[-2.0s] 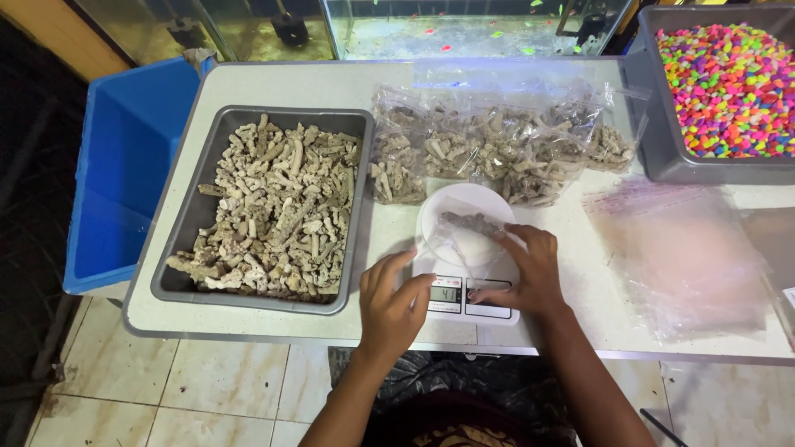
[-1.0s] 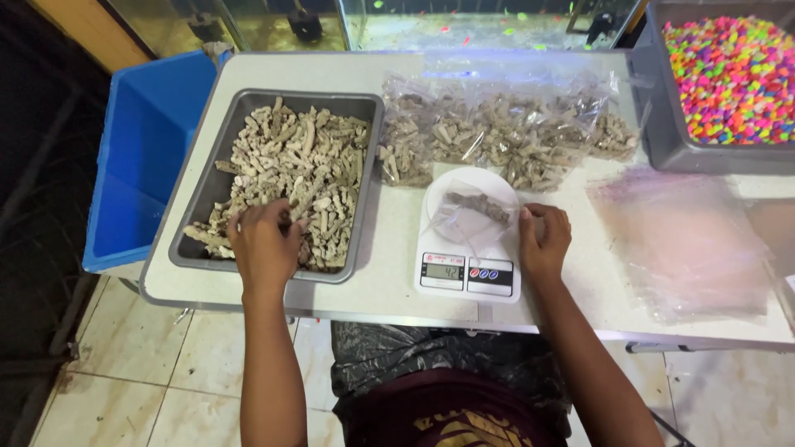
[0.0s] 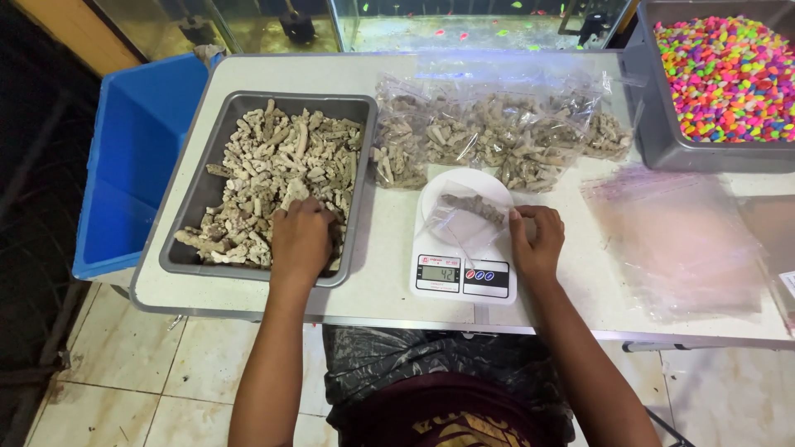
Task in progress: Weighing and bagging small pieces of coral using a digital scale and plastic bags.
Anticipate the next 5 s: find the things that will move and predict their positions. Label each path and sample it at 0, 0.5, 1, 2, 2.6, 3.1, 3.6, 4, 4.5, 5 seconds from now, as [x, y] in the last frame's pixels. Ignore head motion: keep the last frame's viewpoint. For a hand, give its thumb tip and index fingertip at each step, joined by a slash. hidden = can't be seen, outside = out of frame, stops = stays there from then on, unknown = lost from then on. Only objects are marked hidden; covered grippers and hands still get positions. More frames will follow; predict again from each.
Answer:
short thin coral piece: hidden [384, 245] [435, 227] [442, 222] stops
small stubby coral piece: hidden hidden hidden hidden hidden hidden [376, 271] [445, 241] [463, 225] [463, 225]
left hand: [327, 229]/[333, 224] [384, 247]/[383, 246] [456, 242]/[457, 226] [336, 257]/[332, 250] [276, 250]/[263, 242] [256, 241]/[253, 237] [375, 281]/[381, 272] [447, 248]/[446, 245] [444, 257]/[447, 238] [328, 255]/[333, 240]

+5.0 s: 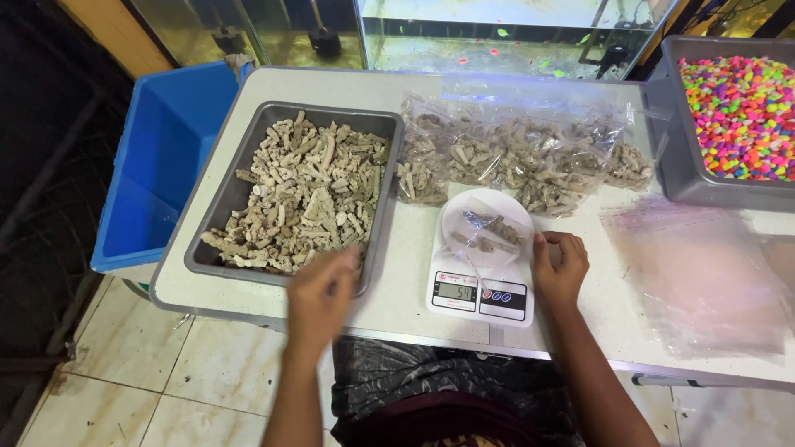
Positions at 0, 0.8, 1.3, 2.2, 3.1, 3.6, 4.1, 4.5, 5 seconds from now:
small gray coral piece: hidden hidden [280, 241] [378, 263] [475, 241] [470, 236] hidden hidden hidden
left hand: [354, 265]/[361, 251] [306, 257]/[301, 247] [270, 255]/[276, 244] [385, 276]/[376, 260] [479, 261]/[488, 249] [473, 270]/[486, 254] [420, 289]/[434, 274] [358, 261]/[354, 264] [348, 233]/[353, 226]

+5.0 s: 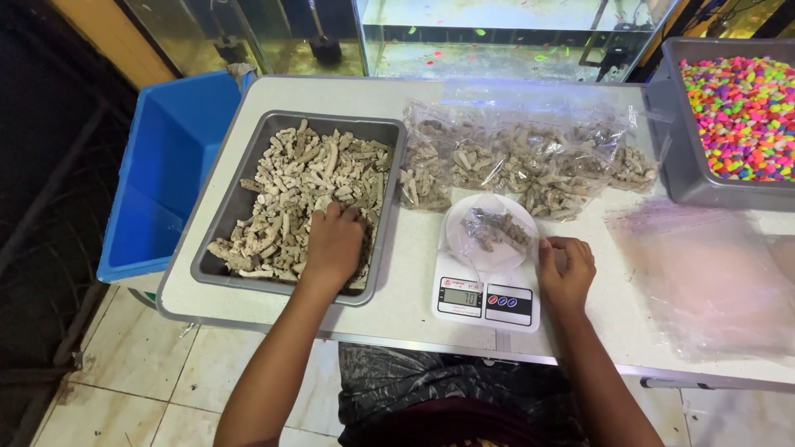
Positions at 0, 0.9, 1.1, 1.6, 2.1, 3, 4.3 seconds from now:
small pale coral piece: hidden [375, 236] [433, 282] [469, 248] [484, 243] stops
left hand: [351, 240]/[356, 233] [371, 239]/[373, 228] [432, 285]/[438, 277] [480, 268]/[480, 250] [471, 273]/[474, 246] [381, 270]/[375, 260] [344, 173]/[341, 163]

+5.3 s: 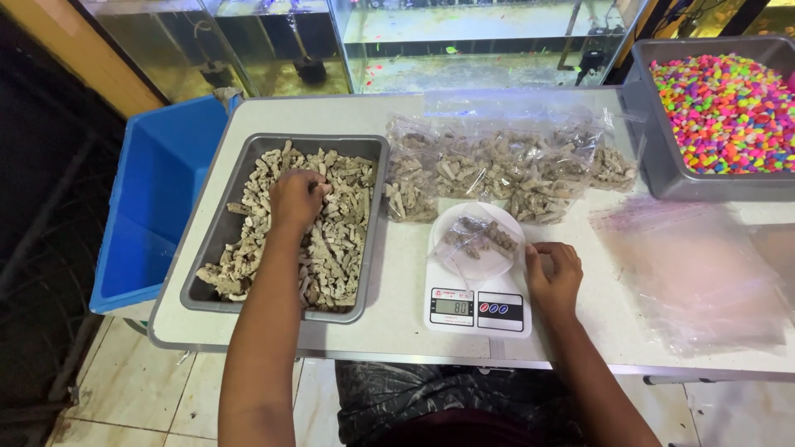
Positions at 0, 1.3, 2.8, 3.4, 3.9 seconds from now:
long coral branch: hidden [324, 173] [305, 187] [300, 187] [296, 187]
left hand: [325, 183]/[323, 180] [331, 190]/[320, 177] [305, 179]/[286, 173] [350, 191]/[353, 176] [350, 189]/[351, 174]

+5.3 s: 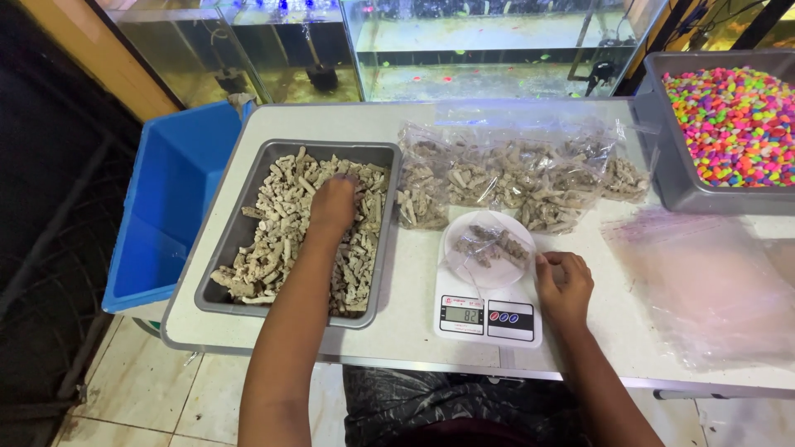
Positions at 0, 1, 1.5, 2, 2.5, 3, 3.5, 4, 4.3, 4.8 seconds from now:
finger-length coral stick: hidden [355, 202] [351, 228] [335, 234] [345, 249] [451, 286] [493, 271] stops
left hand: [349, 202]/[354, 192] [350, 210]/[357, 198] [355, 235]/[354, 223] [327, 241]/[330, 232] [351, 254]/[354, 247] [450, 300]/[449, 289] [479, 283]/[483, 271] [463, 263]/[485, 257] [462, 289]/[470, 277] [401, 322]/[401, 298]

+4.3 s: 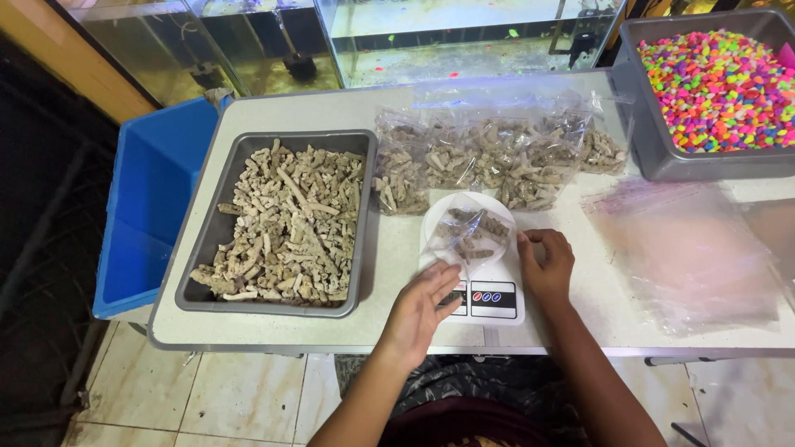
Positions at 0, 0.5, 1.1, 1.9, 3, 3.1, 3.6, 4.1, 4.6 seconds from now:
small beige coral chunk: hidden hidden hidden [352, 245] [463, 245] stops
left hand: [439, 273]/[449, 261] [378, 309]/[378, 286] [336, 278]/[336, 253] [351, 254]/[350, 240] [433, 263]/[437, 260] [431, 275]/[434, 269] [352, 269]/[342, 267] [343, 249]/[336, 237] [332, 255]/[340, 253]

